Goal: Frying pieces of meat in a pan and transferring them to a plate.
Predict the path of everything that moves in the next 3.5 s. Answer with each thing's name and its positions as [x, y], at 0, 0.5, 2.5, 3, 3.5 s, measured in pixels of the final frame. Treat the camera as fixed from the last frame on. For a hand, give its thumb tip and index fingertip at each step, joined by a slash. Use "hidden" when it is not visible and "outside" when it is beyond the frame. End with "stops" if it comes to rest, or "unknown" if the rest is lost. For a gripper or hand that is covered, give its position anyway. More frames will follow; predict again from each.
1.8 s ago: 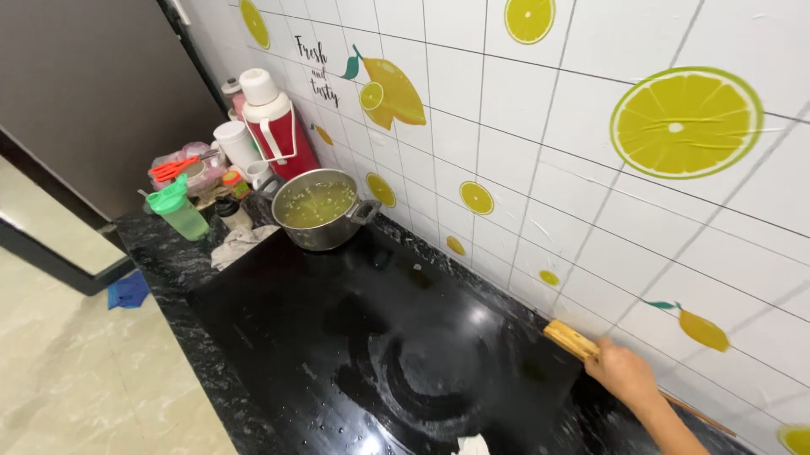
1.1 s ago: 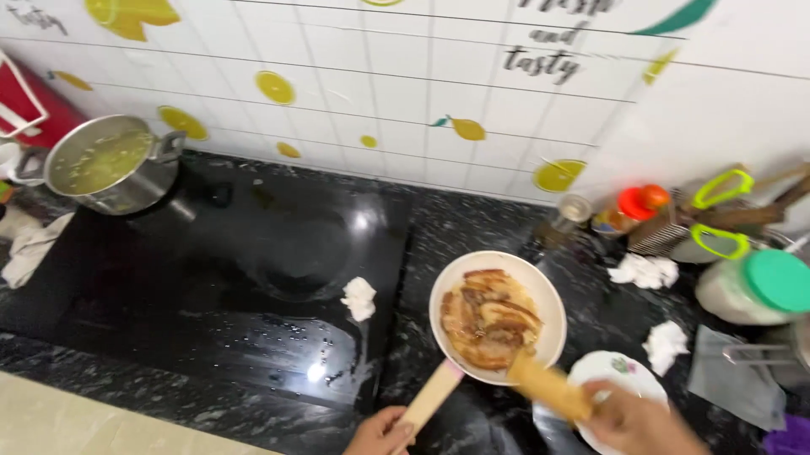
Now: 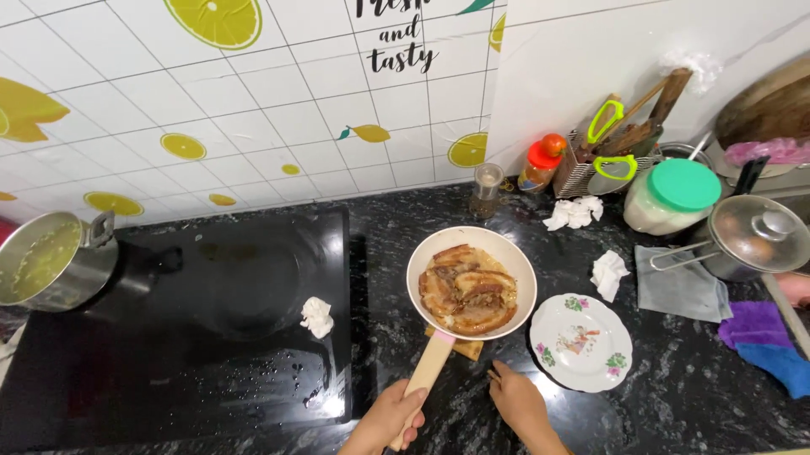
pair of wooden chopsticks: hidden hidden [493, 286] [494, 286] [494, 263]
browned pork chunk: hidden hidden [427, 274] [422, 291] [422, 291]
right hand: [493, 381]/[495, 359] [497, 387]/[494, 369] [514, 279]/[501, 280] [510, 278]/[499, 280] [499, 268]/[494, 265]

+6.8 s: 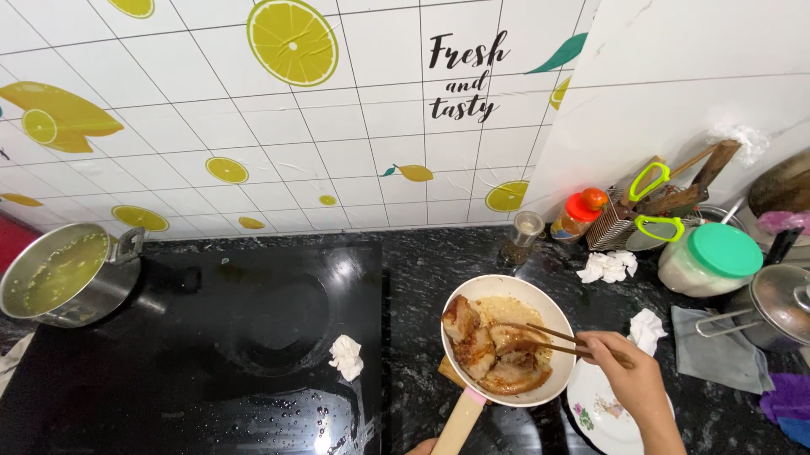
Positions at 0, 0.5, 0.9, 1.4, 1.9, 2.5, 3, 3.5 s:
pair of wooden chopsticks: [564, 341] [586, 360] [596, 380] [569, 366] [618, 384] [557, 368] [567, 364] [544, 397]
long pork belly strip with rind: [514, 378] [514, 378] [517, 374] [510, 356] [526, 360] [520, 362] [525, 364] [500, 388]
right hand: [592, 342]/[580, 338] [605, 350]/[604, 348] [634, 362]/[619, 368] [620, 369]/[601, 368] [671, 388]/[647, 389] [557, 362]/[551, 356] [604, 336]/[586, 354] [592, 385]/[564, 392]

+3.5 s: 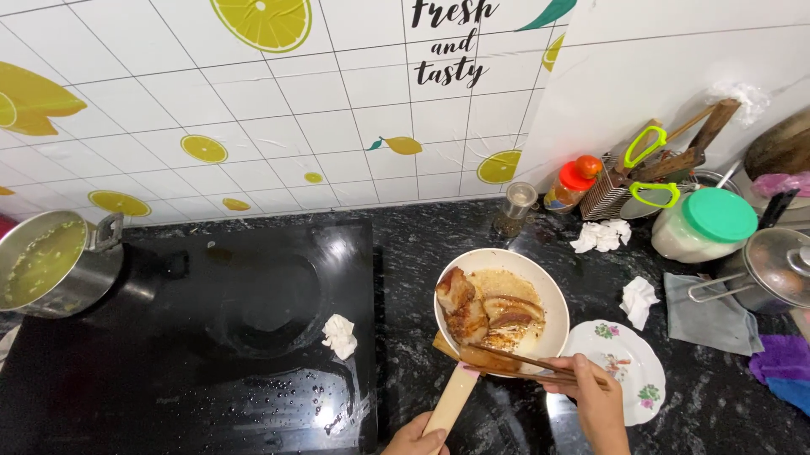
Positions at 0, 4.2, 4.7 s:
pair of wooden chopsticks: [534, 368] [552, 282] [553, 296]
right hand: [581, 354]/[554, 363] [554, 281]/[547, 278] [565, 294]/[559, 291]

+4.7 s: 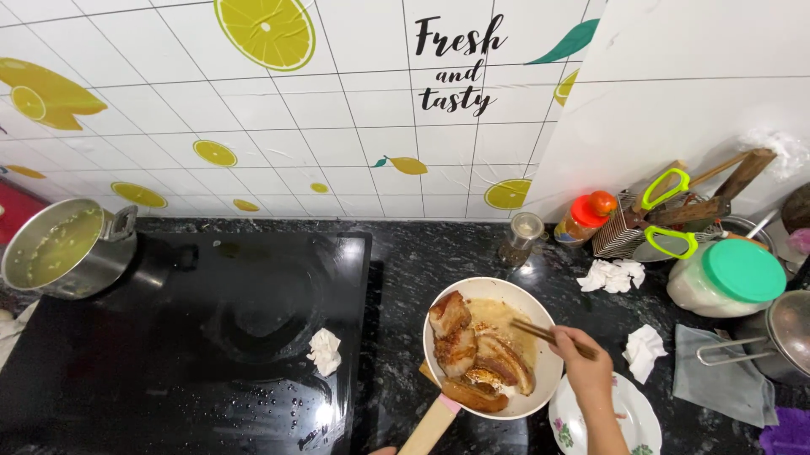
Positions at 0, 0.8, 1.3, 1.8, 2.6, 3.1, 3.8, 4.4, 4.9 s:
pair of wooden chopsticks: [551, 336] [520, 390] [543, 386] [531, 366] [575, 359] [574, 366] [563, 371] [560, 363] [549, 350]
thick pork belly slice: [505, 361] [499, 357] [500, 358] [516, 377] [507, 359] [505, 362] [504, 373] [503, 360] [500, 357]
right hand: [564, 336]/[558, 331] [525, 409]/[517, 392] [581, 405]/[567, 392] [524, 365]/[524, 356] [594, 336]/[579, 354] [601, 346]/[576, 364] [588, 352]/[564, 367] [574, 351]/[555, 362] [565, 336]/[548, 351]

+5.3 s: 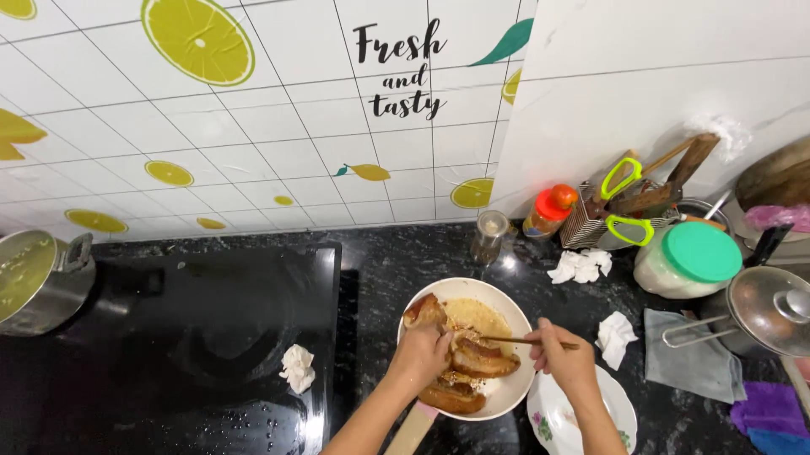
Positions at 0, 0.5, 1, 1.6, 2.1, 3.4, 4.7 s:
pair of wooden chopsticks: [524, 340] [533, 354] [537, 361] [530, 375] [537, 372] [529, 346] [532, 339]
thick pork belly slice: [483, 358] [486, 361] [486, 357] [483, 360] [486, 357] [466, 385] [466, 385]
left hand: [449, 334]/[437, 342] [457, 328]/[446, 337] [467, 331]/[460, 337] [460, 340]/[448, 348] [447, 329]/[435, 340] [423, 368]/[417, 338] outside/[391, 432]
right hand: [542, 325]/[527, 341] [546, 334]/[534, 354] [546, 340]/[538, 358] [537, 354]/[530, 375] [542, 354]/[541, 374] [543, 347]/[534, 338] [544, 326]/[533, 332]

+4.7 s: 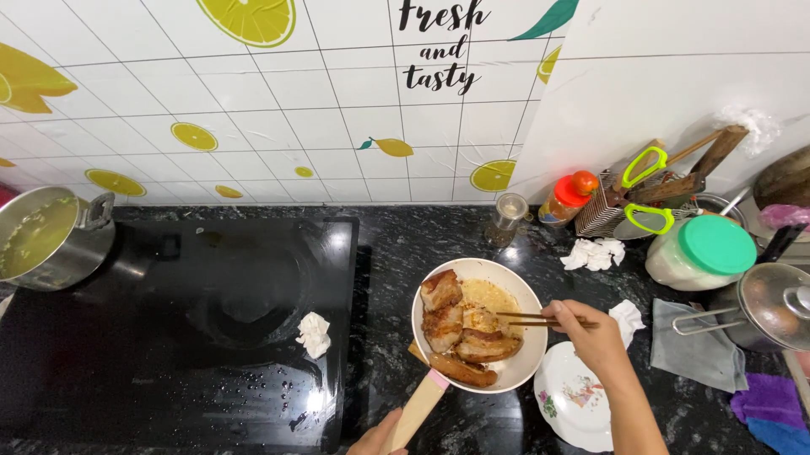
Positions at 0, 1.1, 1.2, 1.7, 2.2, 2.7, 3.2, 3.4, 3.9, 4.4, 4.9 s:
white frying pan with wooden handle: [480, 325] [476, 327] [473, 330] stops
pair of wooden chopsticks: [542, 320] [542, 329] [538, 332] [536, 328] [497, 312] [503, 304] [504, 307] [514, 317] [537, 321] [548, 329] [551, 332]
left hand: [405, 451]/[395, 408] [395, 449]/[388, 409] [388, 448]/[381, 409] [377, 450]/[373, 412] [374, 433]/[378, 409] [369, 435]/[373, 411] [365, 433]/[371, 411] [356, 432]/[360, 411] outside outside/[370, 420] outside/[370, 419]
right hand: [555, 307]/[542, 314] [545, 322]/[544, 322] [543, 323]/[542, 324] [543, 321]/[538, 321] [507, 307]/[501, 306] [506, 292]/[503, 295] [511, 303]/[508, 302] [520, 314]/[516, 312] [542, 321]/[536, 316] [555, 328]/[550, 326] [555, 322]/[551, 322]

